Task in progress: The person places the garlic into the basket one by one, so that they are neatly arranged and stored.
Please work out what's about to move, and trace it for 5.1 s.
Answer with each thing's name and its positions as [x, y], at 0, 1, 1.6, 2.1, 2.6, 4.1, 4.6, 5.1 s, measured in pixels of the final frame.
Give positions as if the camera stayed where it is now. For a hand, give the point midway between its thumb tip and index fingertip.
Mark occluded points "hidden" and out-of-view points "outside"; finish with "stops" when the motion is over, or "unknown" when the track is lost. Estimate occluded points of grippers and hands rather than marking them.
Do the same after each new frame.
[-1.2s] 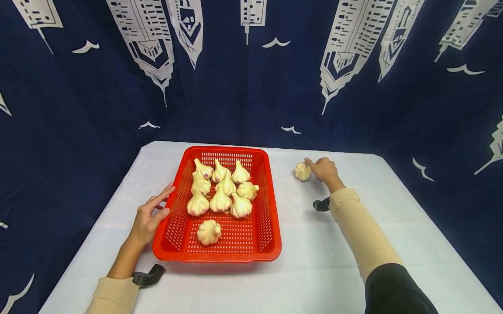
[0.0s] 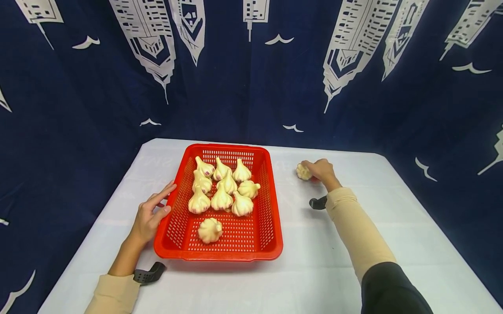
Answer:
white garlic bulb: [304, 171] [307, 161] [302, 157] [293, 157] [280, 159] [236, 200] [233, 215] hidden
right hand: [313, 167] [311, 161] [306, 159] [296, 159] [284, 163] [240, 202] [239, 219] unknown

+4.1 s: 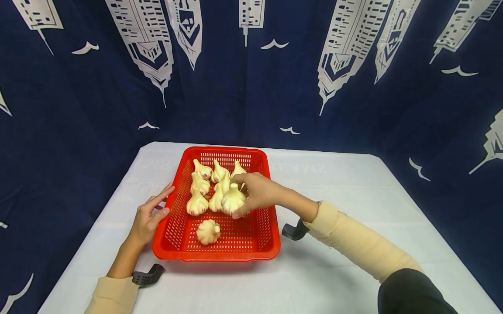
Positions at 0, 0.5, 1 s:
white garlic bulb: [233, 201] [231, 216] hidden
right hand: [238, 203] [237, 220] unknown

